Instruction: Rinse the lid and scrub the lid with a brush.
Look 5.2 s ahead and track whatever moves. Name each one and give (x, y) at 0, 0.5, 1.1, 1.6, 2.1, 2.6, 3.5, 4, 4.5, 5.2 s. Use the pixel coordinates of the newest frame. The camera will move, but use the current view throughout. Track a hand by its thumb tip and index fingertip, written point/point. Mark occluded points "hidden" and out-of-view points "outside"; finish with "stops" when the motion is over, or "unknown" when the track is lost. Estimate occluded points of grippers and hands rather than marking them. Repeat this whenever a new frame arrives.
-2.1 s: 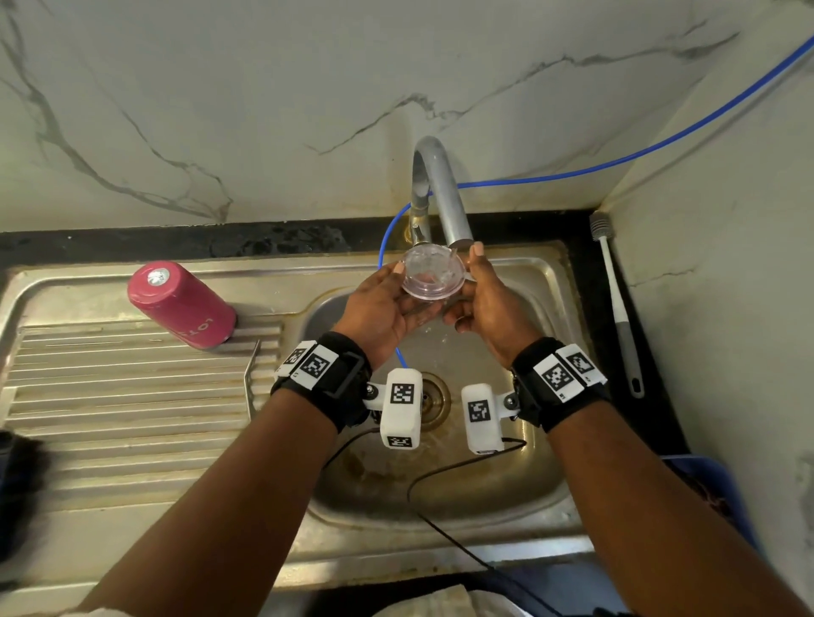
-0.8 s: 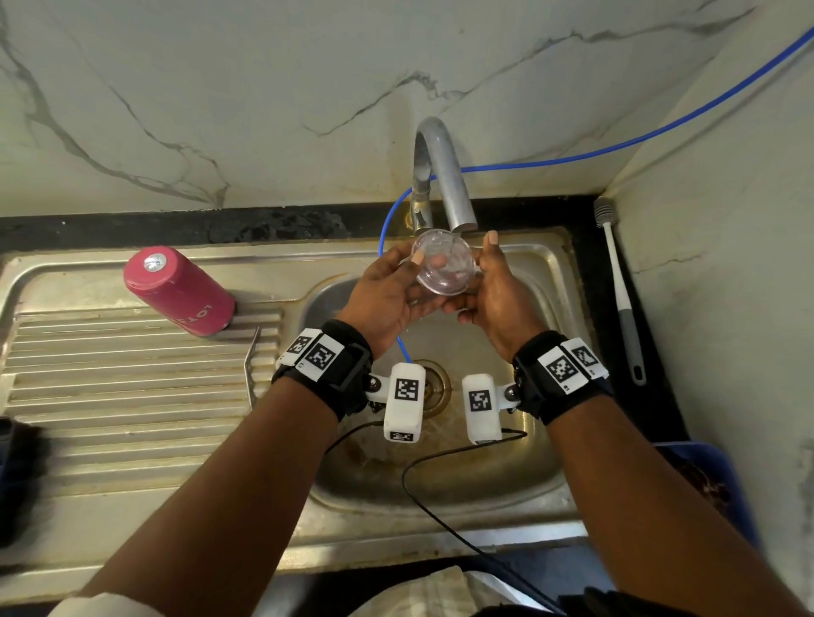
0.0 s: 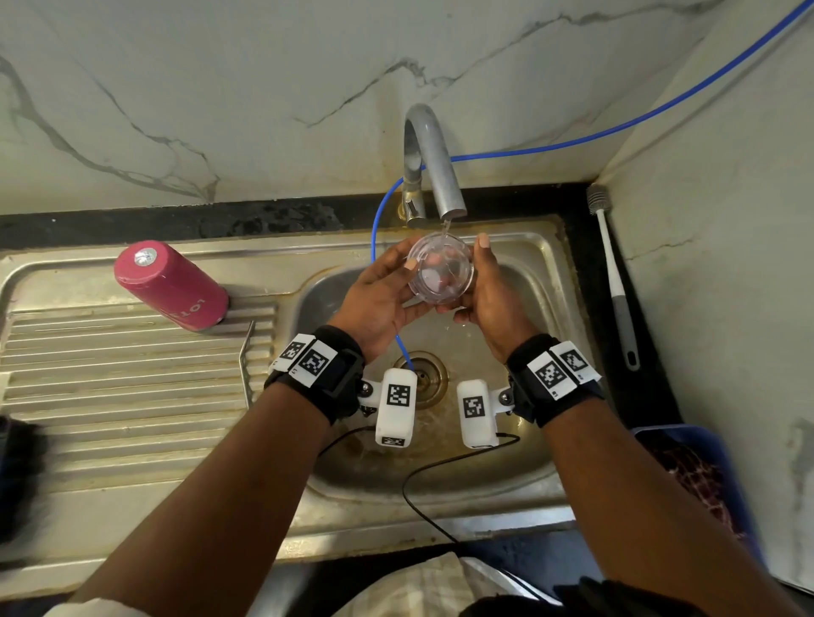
clear round plastic lid: (440, 268) (445, 267) (466, 289) (465, 307) (474, 286) (474, 294) (449, 296) (411, 288) (388, 277) (378, 301)
white and grey bottle brush: (614, 279) (614, 279) (614, 279) (614, 279) (614, 279) (617, 281) (609, 285) (544, 356) (514, 400) (487, 407)
left hand: (418, 264)/(424, 246) (443, 299)/(440, 274) (424, 223)/(424, 219) (433, 243)/(426, 253) (466, 258)/(475, 271) (468, 258)/(484, 274) (455, 269)/(454, 266) (408, 257)/(409, 266) (359, 249)/(397, 265) (350, 268)/(391, 292)
right hand: (486, 238)/(438, 258) (471, 232)/(416, 255) (438, 325)/(460, 257) (439, 342)/(460, 277) (446, 319)/(476, 252) (592, 283)/(614, 274) (608, 284)/(619, 298) (557, 376)/(548, 348) (525, 413)/(511, 381) (518, 389)/(478, 400)

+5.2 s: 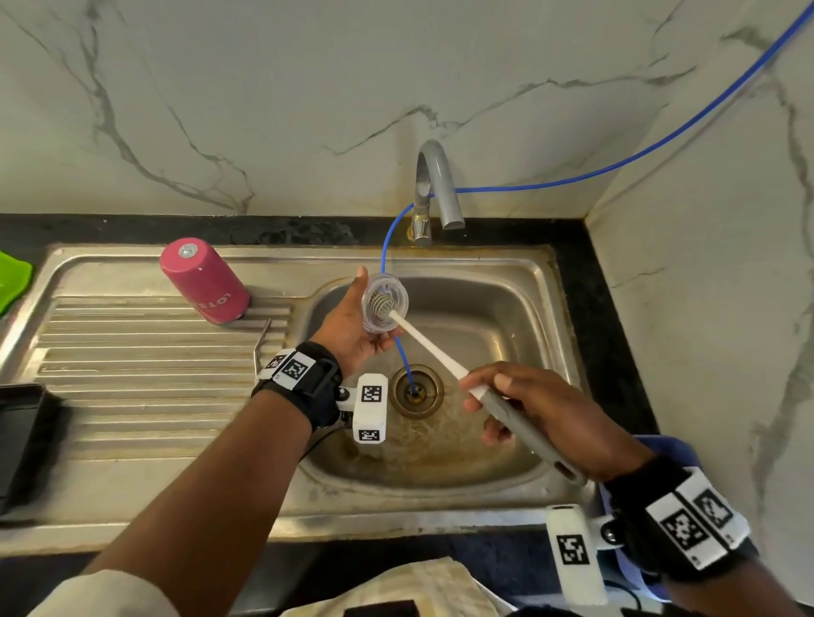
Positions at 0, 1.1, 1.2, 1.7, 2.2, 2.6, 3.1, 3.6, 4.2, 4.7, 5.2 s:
white and grey bottle brush: (473, 384) (516, 335) (518, 328) (538, 317) (547, 302) (549, 301) (545, 276) (519, 301) (536, 292) (530, 299) (539, 291)
left hand: (363, 271)/(396, 296) (371, 281)/(410, 302) (367, 280)/(409, 300) (367, 282)/(403, 291) (370, 268)/(405, 276) (372, 269)/(400, 271) (374, 260)/(395, 269) (354, 262)/(406, 280) (362, 270)/(402, 277) stops
right hand: (501, 373)/(466, 383) (515, 318)/(492, 311) (516, 313)/(489, 308) (528, 302)/(496, 301) (533, 288)/(501, 293) (529, 285)/(502, 293) (531, 258)/(502, 274) (510, 285)/(485, 288) (529, 274)/(502, 280) (521, 278)/(495, 284) (522, 273)/(500, 284)

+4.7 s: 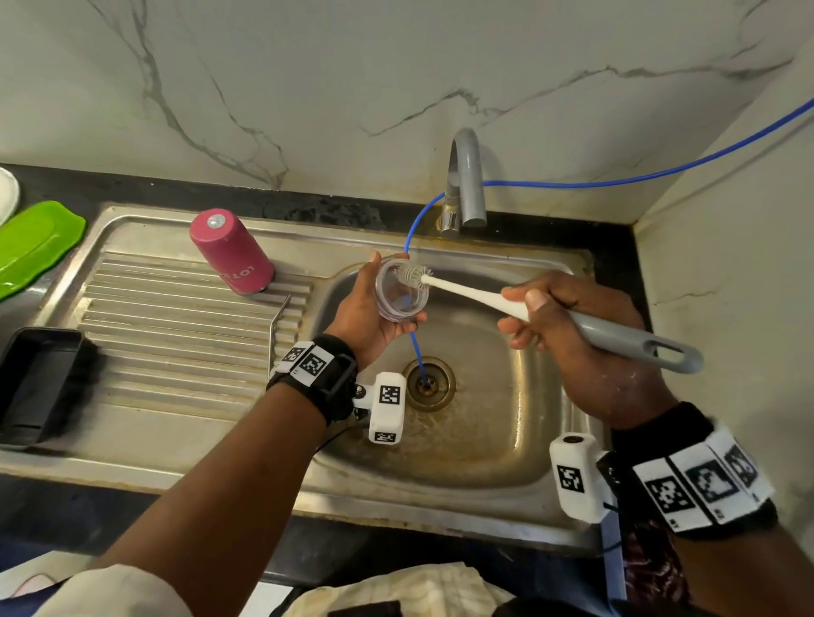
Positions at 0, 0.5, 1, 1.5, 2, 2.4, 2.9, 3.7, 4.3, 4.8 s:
clear round plastic lid: (402, 289) (405, 286) (406, 284) (407, 285) (414, 290) (398, 291) (402, 297) (407, 295) (423, 301) (406, 292)
white and grey bottle brush: (534, 315) (544, 308) (550, 311) (555, 308) (544, 293) (542, 306) (535, 303) (549, 301) (552, 307) (542, 331)
left hand: (377, 258)/(415, 268) (379, 256)/(415, 267) (382, 256)/(421, 266) (384, 255)/(421, 265) (398, 259)/(426, 266) (374, 260)/(408, 272) (380, 263)/(421, 282) (384, 264)/(420, 269) (403, 263)/(440, 278) (388, 258)/(417, 265)
right hand: (534, 290)/(507, 292) (536, 284)/(512, 292) (543, 285)/(515, 295) (547, 280)/(519, 291) (535, 261)/(512, 272) (534, 275)/(511, 291) (524, 273)/(505, 291) (546, 272)/(522, 285) (535, 275)/(524, 298) (529, 308)/(526, 330)

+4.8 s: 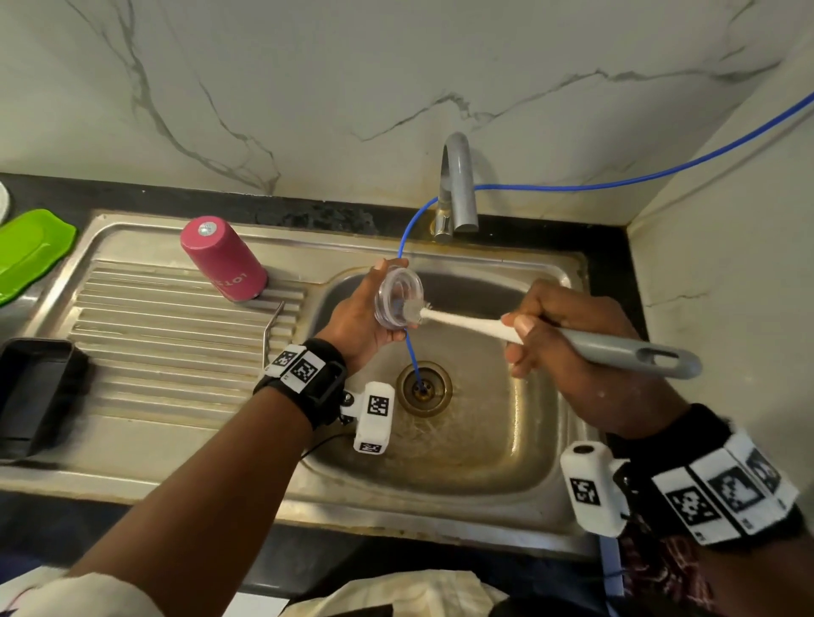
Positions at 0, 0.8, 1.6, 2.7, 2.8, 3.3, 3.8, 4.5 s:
clear round plastic lid: (399, 298) (413, 286) (409, 294) (392, 290) (394, 293) (376, 281) (381, 286) (385, 281)
white and grey bottle brush: (534, 337) (566, 325) (568, 349) (540, 317) (538, 310) (475, 328) (478, 348) (524, 308)
left hand: (380, 263)/(410, 270) (391, 253)/(423, 258) (385, 264)/(423, 270) (374, 261)/(394, 261) (377, 263)/(396, 265) (351, 253)/(373, 250) (355, 263)/(404, 279) (357, 262)/(413, 268)
right hand: (521, 314)/(519, 336) (570, 293)/(554, 311) (581, 328)/(562, 344) (550, 289)/(538, 313) (536, 283)/(536, 310) (462, 312)/(473, 331) (482, 350)/(481, 359) (539, 282)/(526, 302)

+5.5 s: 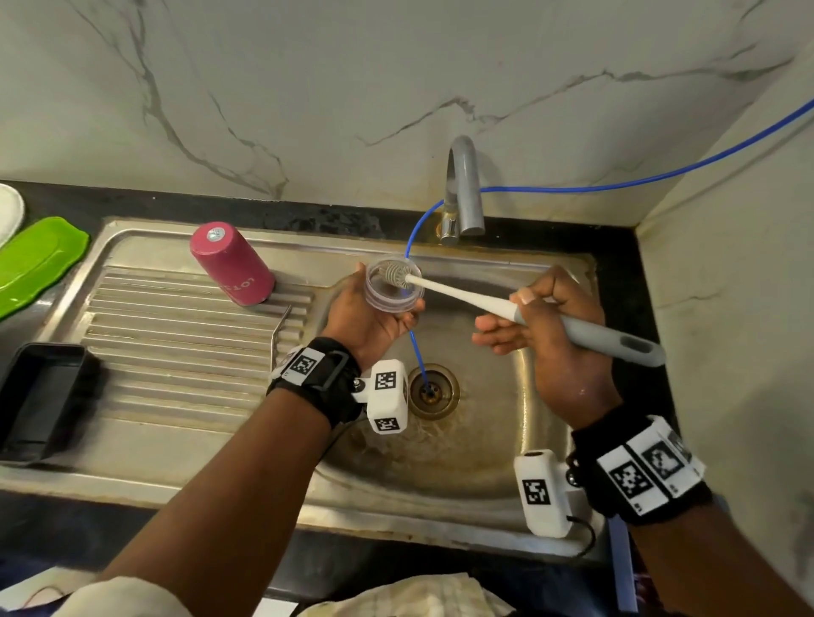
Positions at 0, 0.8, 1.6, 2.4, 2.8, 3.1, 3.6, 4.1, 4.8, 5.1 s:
clear round plastic lid: (393, 285) (391, 289) (397, 295) (406, 300) (402, 294) (398, 296) (408, 292) (396, 294) (404, 296) (394, 288)
white and grey bottle brush: (516, 313) (537, 282) (526, 339) (549, 333) (540, 351) (491, 342) (467, 335) (450, 362) (462, 357) (469, 370)
left hand: (363, 265)/(412, 274) (369, 256)/(398, 270) (369, 264)/(402, 281) (386, 270)/(409, 278) (388, 267)/(400, 269) (379, 253)/(402, 286) (381, 258)/(411, 284) (367, 258)/(395, 280) (383, 261)/(397, 274) (372, 252)/(391, 287)
right hand: (525, 288)/(521, 307) (545, 252)/(544, 279) (522, 316)/(531, 340) (561, 315)/(557, 333) (551, 341)/(523, 318) (498, 335)/(478, 308) (468, 325)/(455, 303) (450, 363)/(439, 333) (459, 350)/(448, 332) (472, 373)/(460, 346)

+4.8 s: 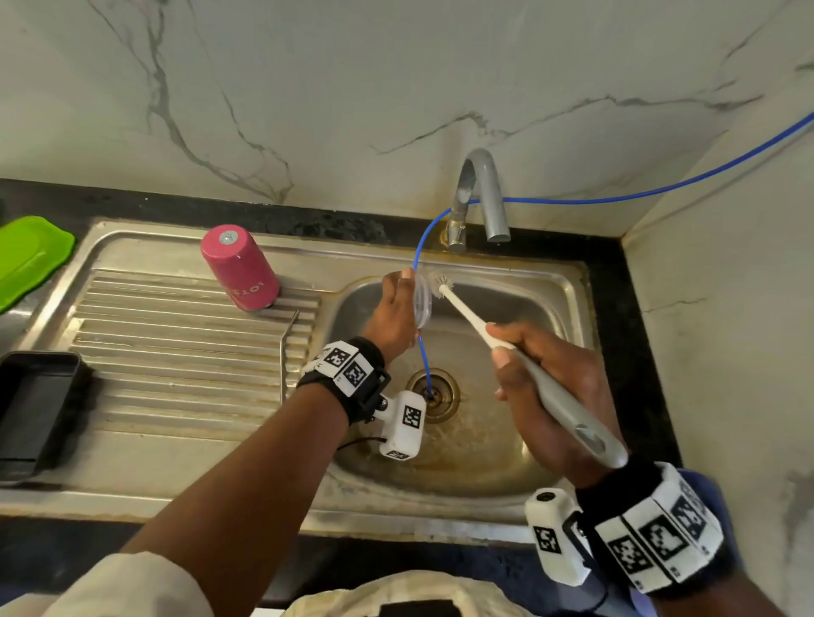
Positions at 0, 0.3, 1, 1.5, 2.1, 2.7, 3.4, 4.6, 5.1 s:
clear round plastic lid: (421, 300) (410, 292) (413, 291) (422, 293) (415, 288) (399, 284) (399, 284) (407, 281) (412, 283)
white and grey bottle brush: (509, 355) (515, 367) (512, 365) (507, 331) (511, 332) (503, 359) (539, 361) stops
left hand: (403, 266)/(411, 279) (393, 257)/(403, 291) (393, 256)/(421, 288) (405, 264)/(415, 278) (401, 260)/(408, 275) (374, 256)/(405, 277) (394, 262)/(395, 278) (404, 270)/(392, 269) (399, 267)/(404, 270)
right hand: (508, 347)/(491, 332) (521, 369)/(503, 344) (517, 360)/(496, 344) (503, 315)/(488, 310) (504, 311)/(488, 308) (503, 356)/(484, 340) (541, 344)/(516, 335) (533, 341)/(510, 332) (534, 335)/(513, 330)

